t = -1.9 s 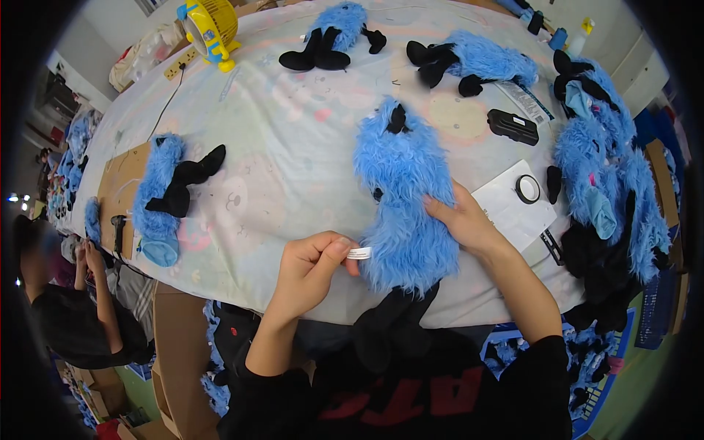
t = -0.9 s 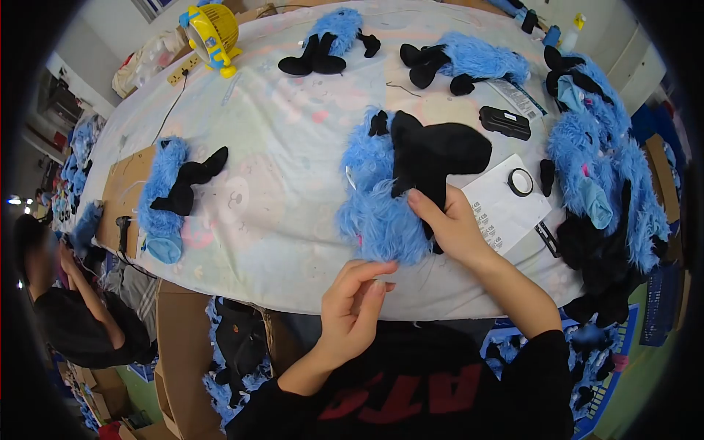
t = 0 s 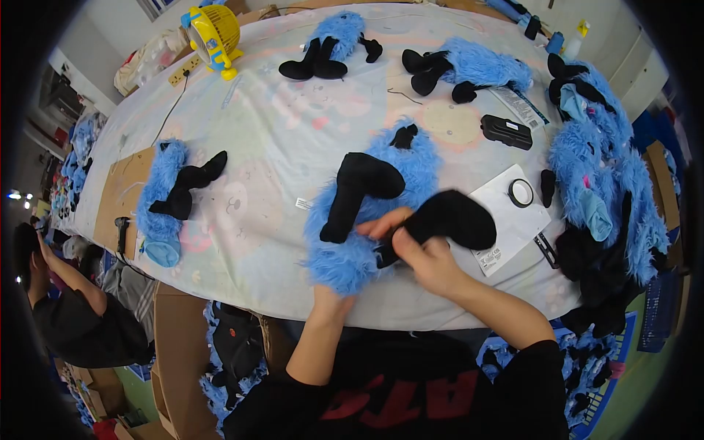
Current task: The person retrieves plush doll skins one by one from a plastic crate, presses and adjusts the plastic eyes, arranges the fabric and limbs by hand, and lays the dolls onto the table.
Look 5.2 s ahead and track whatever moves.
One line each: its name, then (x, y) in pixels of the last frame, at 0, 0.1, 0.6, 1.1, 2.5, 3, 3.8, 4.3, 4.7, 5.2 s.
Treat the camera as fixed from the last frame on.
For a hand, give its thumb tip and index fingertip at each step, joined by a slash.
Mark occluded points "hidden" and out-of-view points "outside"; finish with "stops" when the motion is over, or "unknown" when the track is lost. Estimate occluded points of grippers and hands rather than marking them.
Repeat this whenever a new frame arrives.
blue furry plush doll skin: (372, 209) (373, 212) (372, 219) (363, 206) (379, 192) (388, 187) (383, 185) (376, 190) (380, 188) (388, 193)
left hand: (377, 231)/(358, 188) (381, 229)/(363, 190) (360, 257)/(353, 233) (313, 271)/(315, 270) (395, 263)/(384, 248) (390, 267)/(394, 254) (384, 241)/(379, 226) (370, 241)/(367, 236) (373, 239)/(368, 235) (411, 273)/(394, 262)
right hand: (393, 234)/(379, 235) (401, 212)/(386, 215) (390, 191)/(396, 165) (434, 151)/(444, 151) (405, 182)/(405, 192) (415, 172)/(400, 177) (413, 180)/(404, 185) (416, 176)/(405, 187) (421, 172)/(410, 182) (411, 188)/(400, 191)

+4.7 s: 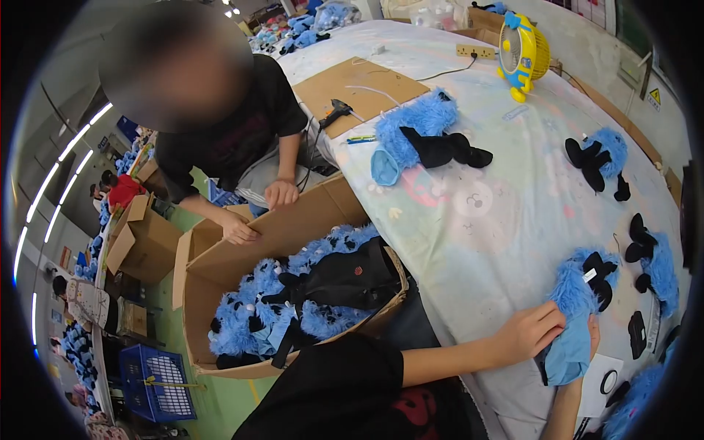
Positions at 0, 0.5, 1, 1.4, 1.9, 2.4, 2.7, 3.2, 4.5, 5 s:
blue furry plush doll skin: (576, 299) (565, 304) (565, 294) (570, 302) (567, 302) (567, 307) (559, 309) (443, 158) hidden (452, 160)
left hand: (557, 328)/(561, 323) (551, 368)/(559, 353) (529, 362)/(551, 357) (532, 371)/(545, 368) (521, 362)/(530, 353) (516, 353)/(535, 338) (543, 312)/(555, 283) (428, 146)/(424, 121) outside unknown
right hand: (593, 312)/(581, 311) (586, 317)/(578, 312) (587, 314)/(579, 318) (581, 367)/(584, 362) (548, 367)/(552, 365) (550, 363)/(553, 358) (506, 370)/(509, 357) (499, 416)/(504, 403) outside outside

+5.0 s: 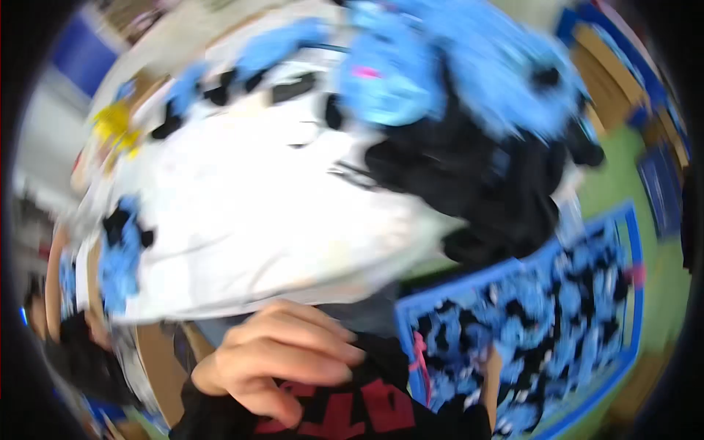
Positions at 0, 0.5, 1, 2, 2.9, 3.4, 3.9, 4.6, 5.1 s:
blue furry plush doll skin: (493, 350) (362, 338) (174, 280) (174, 240) (168, 239) (174, 239) (180, 235) (175, 231) (169, 236)
right hand: (475, 361)/(487, 347) (348, 350)/(356, 326) (153, 196)/(155, 191) (173, 211)/(178, 198) (183, 209)/(170, 192) (174, 211)/(181, 196) (171, 187)/(186, 178) (161, 190)/(176, 163) (162, 202)/(165, 195)

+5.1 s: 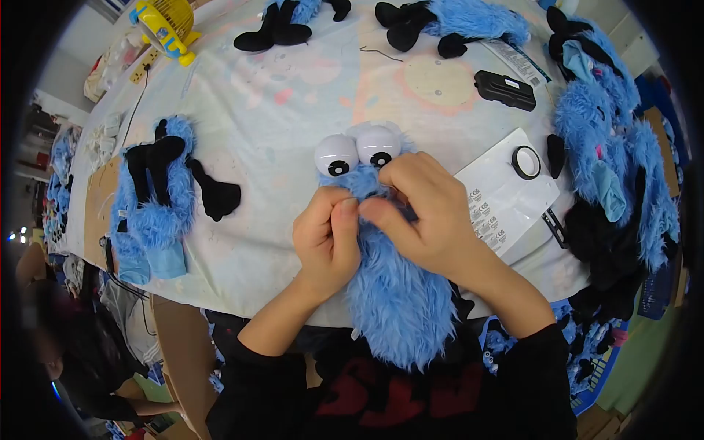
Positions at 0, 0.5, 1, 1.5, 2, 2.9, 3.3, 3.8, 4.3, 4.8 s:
blue furry plush doll skin: (396, 264) (396, 261) (392, 265) (393, 275) (392, 267) (335, 200) (302, 196) (291, 195) (364, 183) (375, 199)
left hand: (347, 203)/(356, 210) (382, 206)/(372, 205) (388, 223)/(378, 207) (383, 223)/(369, 217) (360, 206)/(338, 187) (280, 167)/(285, 147) (249, 167)/(261, 148) (228, 160)/(247, 138) (288, 146)/(304, 122) (333, 273)/(327, 270)
right hand: (377, 193)/(390, 183) (392, 190)/(395, 191) (401, 188)/(407, 197) (422, 190)/(424, 205) (451, 167)/(452, 185) (430, 193)/(410, 184) (429, 207)/(413, 186) (437, 216)/(426, 192) (386, 217)/(384, 159) (393, 212)/(390, 157)

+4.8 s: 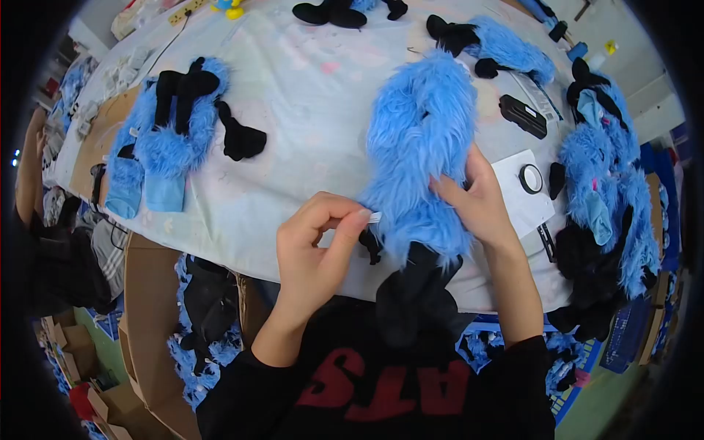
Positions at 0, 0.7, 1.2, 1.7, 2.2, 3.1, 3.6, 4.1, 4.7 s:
blue furry plush doll skin: (420, 159) (387, 156) (397, 146) (370, 164) (382, 155) (371, 168) (411, 147) (387, 155) (388, 152)
left hand: (366, 219)/(361, 215) (365, 241)/(372, 226) (394, 225)/(396, 214) (379, 260)/(382, 228) (373, 227)/(385, 212) (320, 203)/(309, 193) (374, 187)/(377, 181) (342, 214)/(334, 199) (439, 329)/(444, 331)
right hand: (431, 176)/(433, 133) (406, 169)/(402, 143) (440, 230)/(447, 208) (420, 207)/(428, 192) (410, 205)/(412, 186) (423, 152)/(433, 179) (417, 184)/(414, 143) (410, 158)/(408, 138) (413, 148)/(412, 130)

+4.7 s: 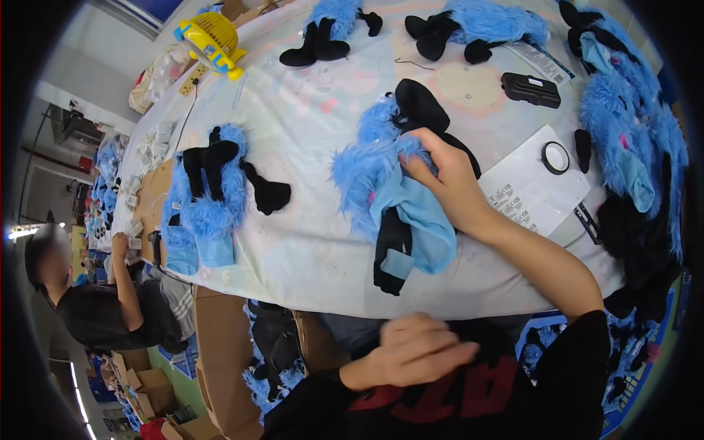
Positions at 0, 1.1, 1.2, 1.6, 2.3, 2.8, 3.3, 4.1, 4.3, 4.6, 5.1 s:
blue furry plush doll skin: (385, 181) (353, 179) (352, 182) (370, 199) (414, 182) (417, 179) (422, 185) (392, 199) (384, 207) (372, 217) (236, 190)
left hand: (459, 345)/(462, 348) (382, 261)/(369, 235) (372, 262)/(357, 238) (370, 229)/(335, 203) (420, 291)/(395, 258) (429, 247)/(428, 227) (406, 255)/(395, 243) (375, 311)/(364, 301) (329, 327)/(329, 315) (302, 236)/(301, 206) (209, 197)/(202, 162)
right hand: (407, 170)/(403, 152) (408, 203)/(400, 191) (402, 229)/(395, 216) (348, 340)/(342, 342) (501, 173)/(494, 170) (489, 174)/(480, 164) (486, 176)/(473, 167) (416, 267)/(425, 236) (411, 306)/(414, 289) (385, 334)/(388, 325) (462, 326)/(461, 312)

